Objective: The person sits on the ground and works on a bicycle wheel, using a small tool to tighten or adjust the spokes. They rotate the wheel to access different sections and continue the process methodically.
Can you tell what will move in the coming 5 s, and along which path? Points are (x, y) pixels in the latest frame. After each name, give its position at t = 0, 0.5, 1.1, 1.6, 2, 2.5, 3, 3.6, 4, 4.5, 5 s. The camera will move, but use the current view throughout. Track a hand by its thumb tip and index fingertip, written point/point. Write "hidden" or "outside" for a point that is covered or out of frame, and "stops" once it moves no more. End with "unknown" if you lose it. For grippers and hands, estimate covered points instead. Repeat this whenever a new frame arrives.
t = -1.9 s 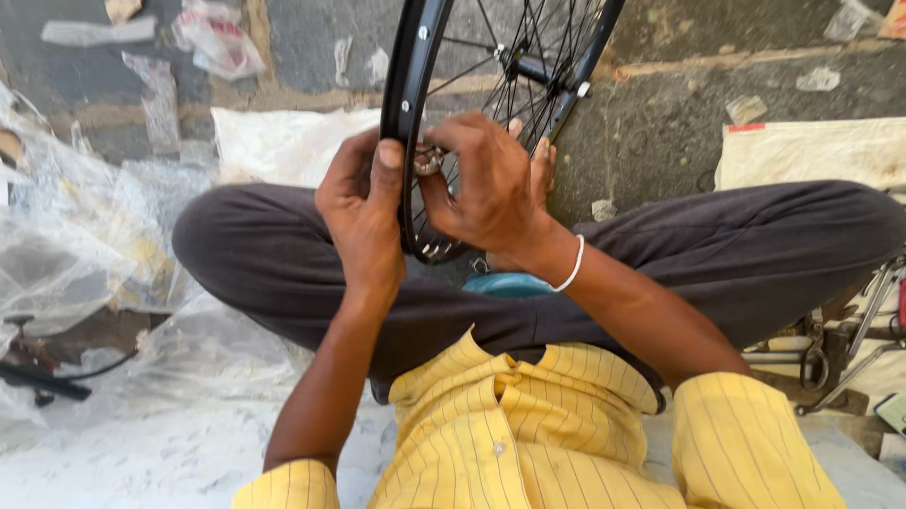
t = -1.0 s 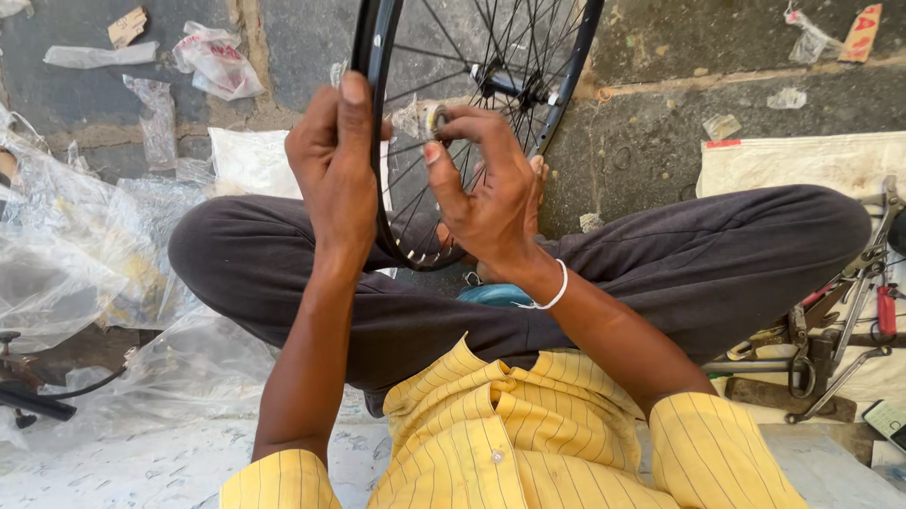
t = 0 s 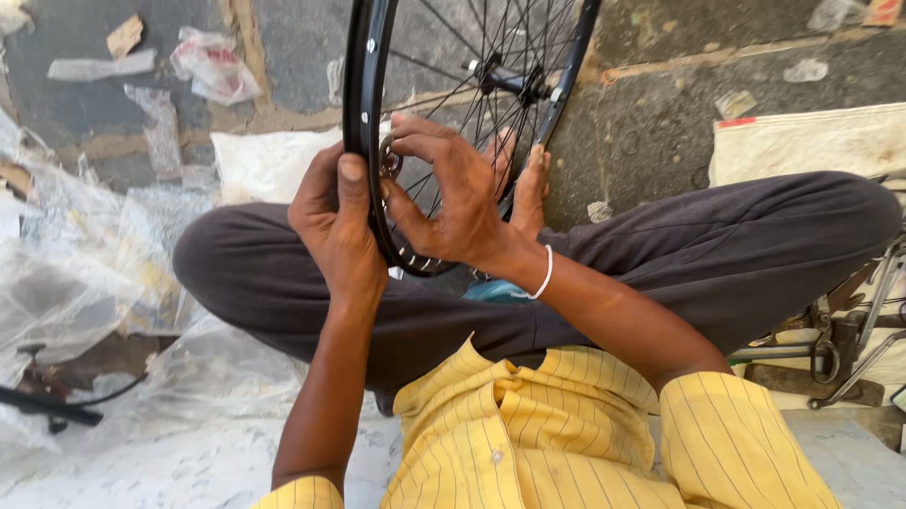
black spoked bicycle wheel: (495, 79) (501, 89) (492, 88) (502, 94) (493, 94) (499, 97) (487, 96) (491, 82) (499, 81) stops
small round metal spoke wrench: (389, 158) (399, 176) (389, 156) (400, 165) (407, 156) (396, 164) (412, 133) (390, 190) (401, 180) (392, 180) (394, 165)
left hand: (350, 165)/(367, 147) (359, 170)/(370, 162) (350, 169)/(356, 160) (362, 158)/(383, 151) (354, 166)/(370, 192) (364, 169)/(375, 169) (323, 117)/(360, 152) (355, 192)/(365, 190) (368, 190)/(386, 175) (358, 181)/(368, 181) (326, 172)/(371, 163)
right hand: (391, 182)/(403, 142) (405, 167)/(392, 145) (407, 207)/(385, 136) (386, 193)/(399, 166) (420, 192)/(409, 140) (392, 178)/(396, 148) (404, 159)/(421, 133) (394, 220)/(381, 179) (402, 215)/(406, 189) (397, 213)/(386, 160) (391, 194)/(398, 168)

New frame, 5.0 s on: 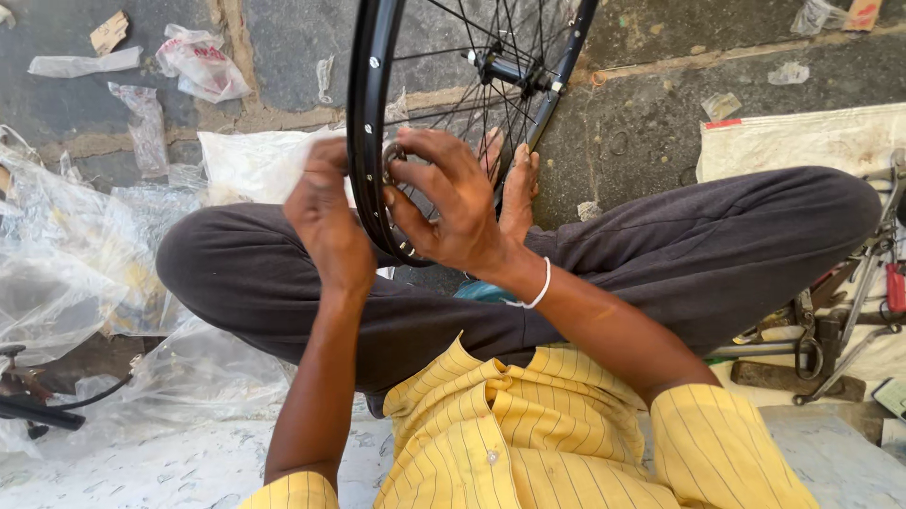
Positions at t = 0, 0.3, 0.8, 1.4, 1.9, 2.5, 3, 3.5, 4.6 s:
black spoked bicycle wheel: (498, 68) (492, 73) (498, 75) (509, 73) (500, 88) (501, 71) (506, 70) (502, 73) (495, 83)
small round metal spoke wrench: (394, 160) (426, 139) (388, 176) (399, 161) (393, 174) (383, 156) (398, 162) (388, 162) (395, 170)
left hand: (325, 167)/(369, 158) (355, 156)/(382, 177) (350, 165)/(368, 166) (360, 167)/(385, 171) (324, 148)/(358, 171) (350, 173)/(351, 168) (366, 168)/(373, 153) (353, 162)/(364, 160) (354, 172)/(367, 171)
right hand: (390, 190)/(398, 163) (423, 162)/(426, 124) (386, 192)/(396, 152) (399, 204)/(401, 171) (386, 181)/(393, 159) (408, 199)/(379, 133) (393, 202)/(403, 169) (399, 196)/(373, 135) (400, 198)/(379, 141)

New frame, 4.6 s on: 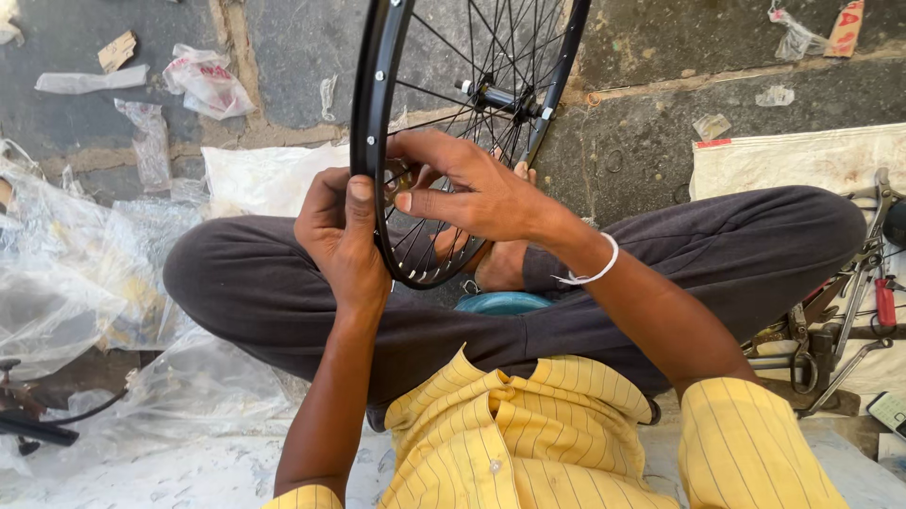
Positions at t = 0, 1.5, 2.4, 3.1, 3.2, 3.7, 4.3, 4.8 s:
small round metal spoke wrench: (398, 180) (396, 185) (437, 147) (394, 179) (403, 177) (395, 148) (397, 165) (385, 164)
left hand: (360, 181)/(371, 180) (365, 187)/(370, 185) (365, 159)/(387, 189) (356, 175)/(378, 191) (360, 174)/(386, 183) (346, 163)/(365, 182) (367, 167)/(379, 159) (352, 162)/(362, 166)
right hand: (403, 206)/(382, 152) (405, 212)/(384, 152) (433, 166)/(440, 130) (394, 193)/(401, 164) (394, 208)/(403, 179) (401, 177)/(389, 129) (390, 208)/(403, 176) (387, 200)/(371, 149)

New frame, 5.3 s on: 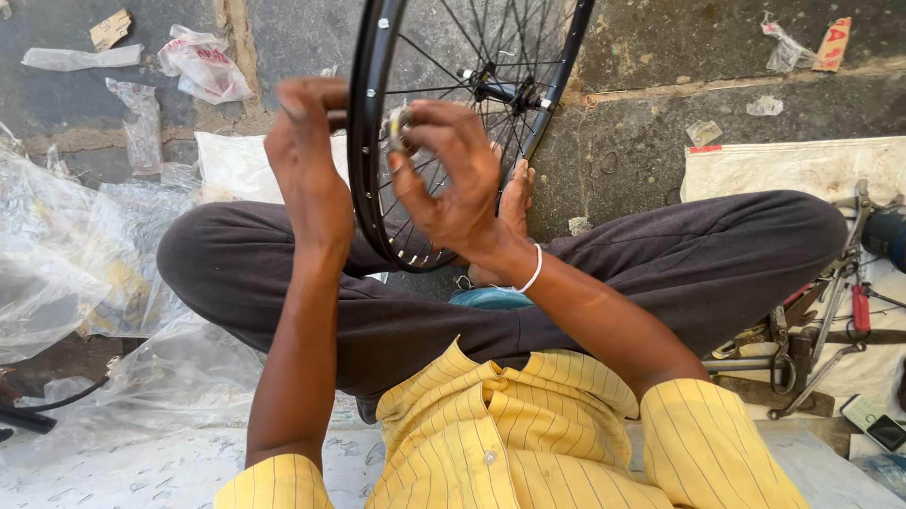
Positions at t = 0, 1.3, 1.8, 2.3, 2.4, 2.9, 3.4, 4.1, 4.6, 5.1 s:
black spoked bicycle wheel: (493, 88) (505, 73) (505, 78) (505, 81) (514, 81) (513, 83) (506, 75) (505, 82) (514, 89) (492, 89)
small round metal spoke wrench: (399, 129) (402, 156) (414, 138) (399, 162) (412, 160) (421, 153) (408, 151) (399, 150) (419, 149) (397, 148)
left hand: (300, 110)/(361, 120) (369, 146)/(384, 155) (373, 149)/(387, 174) (366, 155)/(373, 164) (383, 162)/(392, 159) (388, 153)/(381, 180) (368, 147)/(389, 159) (365, 147)/(368, 148) (380, 137)/(390, 137) (357, 148)/(365, 158)
right hand: (395, 154)/(407, 132) (401, 180)/(411, 148) (411, 161)/(409, 115) (399, 169)/(410, 145) (405, 192)/(417, 162) (429, 196)/(424, 140) (400, 189)/(412, 156) (401, 183)/(382, 125) (402, 172)/(417, 149) (408, 193)/(394, 115)

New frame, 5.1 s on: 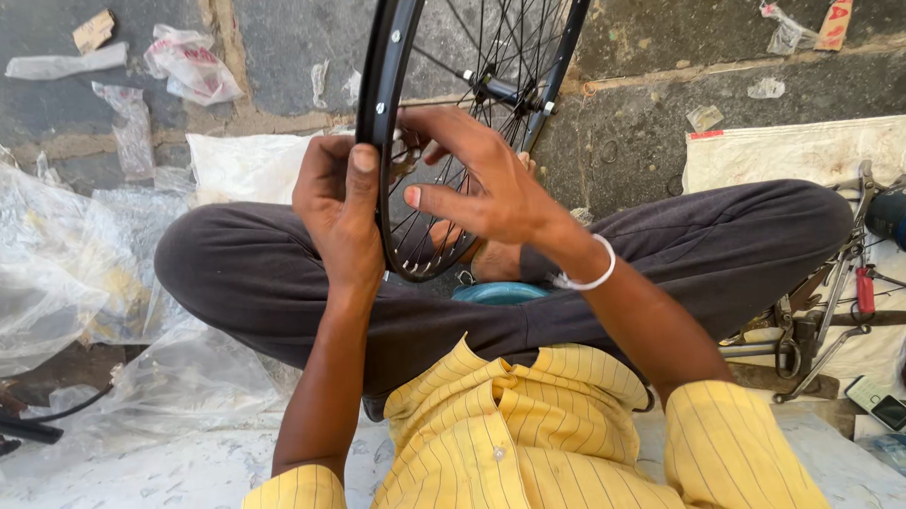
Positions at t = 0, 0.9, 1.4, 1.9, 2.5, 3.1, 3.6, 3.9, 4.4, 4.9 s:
black spoked bicycle wheel: (495, 91) (502, 85) (500, 87) (496, 96) (507, 79) stops
small round metal spoke wrench: (401, 151) (393, 155) (403, 133) (433, 142) (405, 184) (415, 173) (414, 129) (416, 148) (413, 148) (413, 141)
left hand: (360, 153)/(369, 162) (361, 149)/(371, 149) (369, 144)/(374, 130) (370, 145)/(381, 189) (376, 185)/(378, 182) (382, 187)/(383, 178) (370, 127)/(380, 145) (384, 133)/(393, 140) (379, 123)/(392, 137) (379, 123)/(385, 156)
right hand: (413, 197)/(397, 119) (396, 173)/(398, 138) (394, 142)/(387, 117) (441, 170)/(449, 132) (402, 212)/(392, 166) (410, 183)/(407, 161) (425, 168)/(416, 112) (411, 142)/(421, 121) (412, 144)/(414, 131) (409, 172)/(389, 127)

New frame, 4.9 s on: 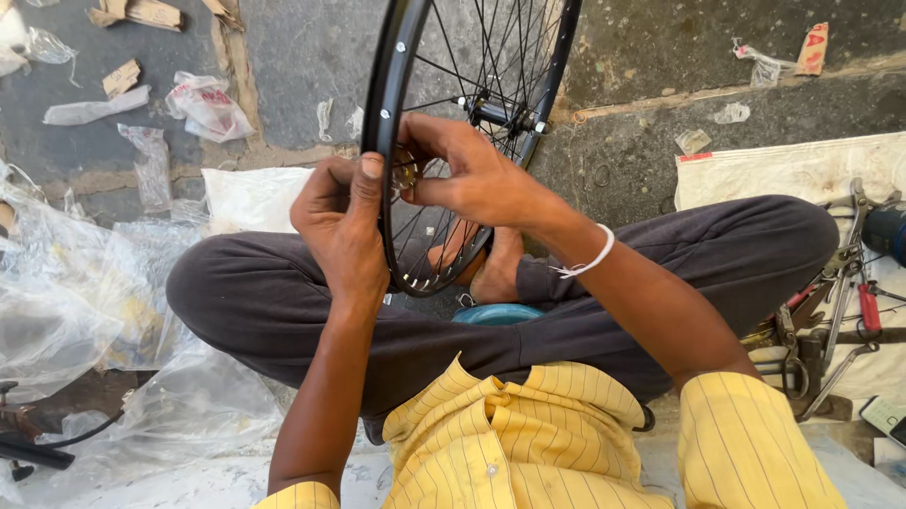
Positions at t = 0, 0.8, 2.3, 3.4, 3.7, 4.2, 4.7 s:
small round metal spoke wrench: (403, 173) (402, 149) (406, 179) (415, 166) (426, 157) (443, 198) (454, 149)
left hand: (369, 158)/(377, 187) (327, 126)/(380, 146) (369, 191)/(371, 198) (398, 179)/(397, 159) (416, 200)/(388, 187) (439, 229)/(403, 177) (413, 151)/(387, 112)
right hand: (401, 202)/(381, 160) (395, 178)/(410, 157) (420, 219)/(406, 158) (410, 195)/(424, 172) (425, 173)/(426, 140) (408, 203)/(433, 173) (448, 176)/(470, 146)

